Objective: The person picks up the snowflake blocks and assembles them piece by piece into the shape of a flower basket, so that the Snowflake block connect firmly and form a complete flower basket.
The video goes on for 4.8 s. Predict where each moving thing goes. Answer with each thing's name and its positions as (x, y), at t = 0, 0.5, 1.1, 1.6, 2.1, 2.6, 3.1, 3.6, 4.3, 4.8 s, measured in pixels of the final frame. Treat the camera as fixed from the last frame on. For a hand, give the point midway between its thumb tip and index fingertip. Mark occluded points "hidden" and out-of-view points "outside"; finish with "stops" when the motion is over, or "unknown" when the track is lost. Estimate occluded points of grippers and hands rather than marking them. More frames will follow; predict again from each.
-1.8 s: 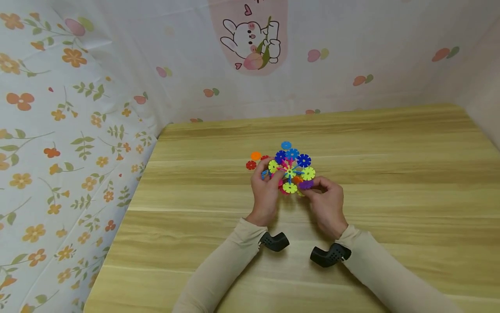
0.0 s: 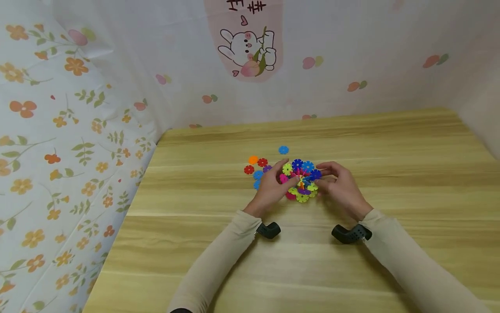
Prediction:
multicolored snowflake block basket: (300, 180) (310, 166) (328, 147) stops
small orange, purple and yellow block cluster: (303, 190) (315, 174) hidden hidden hidden hidden hidden hidden hidden hidden
orange snowflake block: (263, 204) (263, 204) (263, 204) (263, 204) (261, 204) (261, 183) (264, 173) (266, 173) (266, 171) (252, 169)
purple snowflake block: hidden hidden (271, 178) (271, 178) (271, 178) (270, 175) (280, 172) (280, 172) (278, 171) (264, 168)
left hand: (298, 169) (310, 163) (326, 145) (272, 173) (264, 204) (266, 184) (270, 173) (272, 174) (273, 173) (260, 169)
right hand: (319, 174) (330, 158) (349, 140) (330, 138) (275, 179) (276, 179) (283, 170) (286, 169) (284, 167) (273, 166)

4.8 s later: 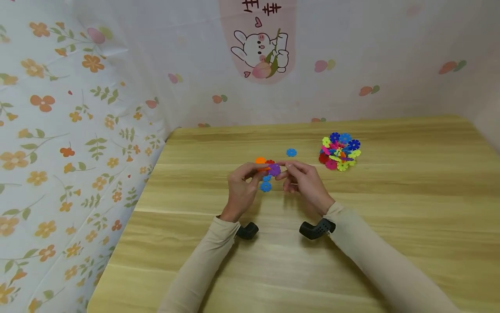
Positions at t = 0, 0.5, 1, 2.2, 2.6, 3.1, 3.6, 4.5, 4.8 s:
orange snowflake block: (263, 170) (260, 167) (262, 167) (272, 174) (271, 175) (270, 177) (264, 177) (259, 172) (256, 171)
purple snowflake block: (274, 170) (271, 169) (272, 169) (282, 175) (282, 176) (280, 178) (273, 176) (267, 170) (266, 168)
light blue snowflake block: (266, 187) (266, 188) (275, 192) (295, 174) (292, 175) (289, 177) (280, 174) (278, 169) (277, 168)
left hand: (270, 170) (266, 168) (267, 168) (278, 174) (278, 176) (277, 178) (283, 175) (278, 171) (277, 169)
right hand: (282, 167) (269, 189) (275, 194) (297, 174) (296, 175) (294, 176) (287, 173) (279, 172) (282, 172)

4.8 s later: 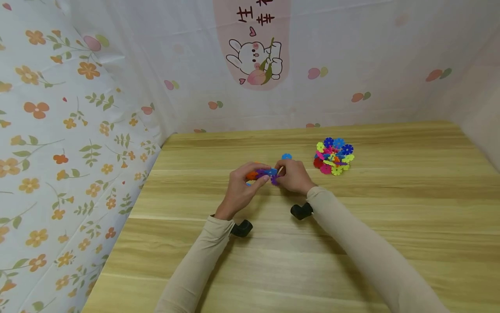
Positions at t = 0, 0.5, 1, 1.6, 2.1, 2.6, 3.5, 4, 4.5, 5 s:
orange snowflake block: (252, 176) (255, 177) (258, 178) (257, 179) (258, 181) (258, 183) (257, 182) hidden hidden hidden
purple snowflake block: (261, 173) (265, 175) (268, 176) (267, 176) (268, 178) (268, 182) (266, 181) hidden hidden hidden
light blue snowflake block: (272, 172) (274, 173) (277, 175) (276, 176) (278, 178) (278, 179) (276, 177) (268, 183) stops
purple snowflake block: (275, 180) (285, 176) (288, 178) (287, 181) (285, 181) (285, 183) (283, 181) (278, 184) (276, 183) (280, 181)
left hand: (272, 173) (275, 174) (277, 176) (276, 177) (276, 180) (277, 182) (276, 179) (278, 180) stops
right hand: (277, 177) (290, 172) (293, 175) (292, 177) (290, 178) (289, 179) (286, 177) (280, 174) (287, 156) (291, 164)

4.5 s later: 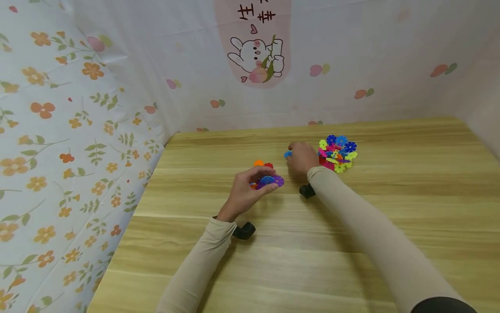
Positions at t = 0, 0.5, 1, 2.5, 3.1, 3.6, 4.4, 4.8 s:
orange snowflake block: hidden hidden hidden hidden (258, 200) (245, 194) (247, 192) (250, 193)
light blue snowflake block: (267, 180) (270, 179) (271, 181) (271, 183) (261, 182) (246, 177) (248, 175) (251, 177)
light blue snowflake block: (288, 155) (289, 160) (293, 169) (289, 180) (278, 176) (263, 170) (265, 168) (268, 170)
red snowflake block: (268, 165) (268, 165) (268, 165) (268, 165) (268, 165) (268, 165) (271, 163) (280, 170)
left hand: (278, 180) (282, 180) (282, 181) (285, 182) (278, 177) (264, 169) (265, 168) (268, 170)
right hand: (289, 154) (294, 162) (294, 167) (292, 179) (283, 174) (275, 165) (274, 171) (281, 172)

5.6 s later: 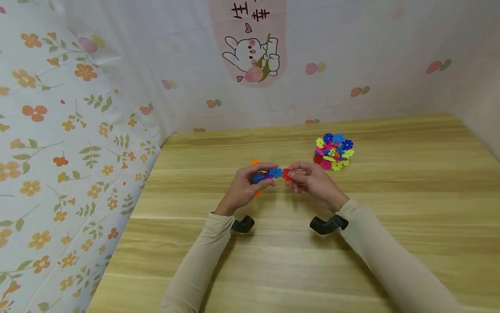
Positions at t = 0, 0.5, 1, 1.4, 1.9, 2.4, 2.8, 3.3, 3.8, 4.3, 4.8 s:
orange snowflake block: (258, 194) (263, 196) (248, 192) (240, 187) (242, 189) (246, 189) (254, 189) (259, 192) (263, 191) (264, 197) (260, 196)
light blue snowflake block: (259, 178) (262, 183) (247, 177) (237, 171) (240, 172) (242, 173) (249, 174) (254, 177) (257, 177) hidden hidden
light blue snowflake block: (276, 173) (279, 176) (264, 170) (256, 164) (258, 164) (259, 166) (265, 168) (269, 171) (272, 170) (268, 170) (253, 172)
red snowflake block: (287, 174) (287, 179) (273, 174) (264, 168) (267, 170) (266, 171) (274, 171) (279, 174) (281, 172) (278, 172) (261, 169)
light blue snowflake block: hidden hidden hidden (247, 185) (248, 187) (269, 186) (290, 175) (291, 176) (293, 174) (288, 172) (271, 165)
left hand: (277, 174) (280, 179) (267, 171) (260, 162) (265, 164) (266, 167) (272, 168) (276, 170) (279, 170) (278, 169) (271, 166)
right hand: (291, 173) (292, 178) (282, 176) (255, 183) (253, 186) (275, 185) (297, 176) (297, 177) (298, 174) (294, 171) (280, 161)

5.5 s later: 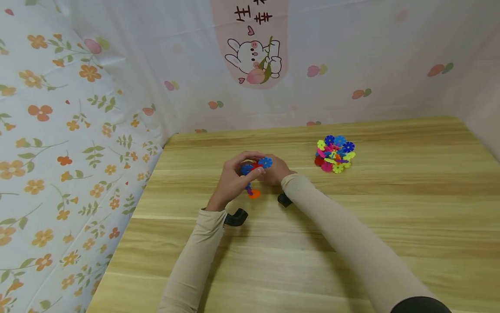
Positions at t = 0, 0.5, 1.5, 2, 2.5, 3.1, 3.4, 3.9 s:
orange snowflake block: (255, 194) (255, 194) (265, 196) (268, 196) (272, 201) (258, 198) (252, 198) (248, 195)
purple snowflake block: (249, 190) (249, 189) (261, 193) (263, 194) (267, 199) (254, 194) (248, 192) (244, 190)
light blue snowflake block: (247, 170) (248, 170) (259, 173) (261, 175) (263, 178) (250, 173) (246, 170) (243, 168)
red snowflake block: (256, 165) (257, 166) (269, 170) (271, 172) (272, 176) (259, 168) (254, 165) (252, 164)
light blue snowflake block: (266, 163) (266, 162) (278, 168) (280, 170) (282, 172) (268, 164) (264, 162) (263, 161)
red snowflake block: hidden hidden (289, 173) (289, 174) (289, 176) (278, 169) (274, 166) (271, 167)
left hand: (265, 164) (267, 164) (278, 170) (281, 172) (282, 174) (269, 166) (265, 163) (263, 162)
right hand: (259, 170) (258, 175) (292, 171) (293, 172) (295, 174) (284, 171) (268, 171) (264, 161)

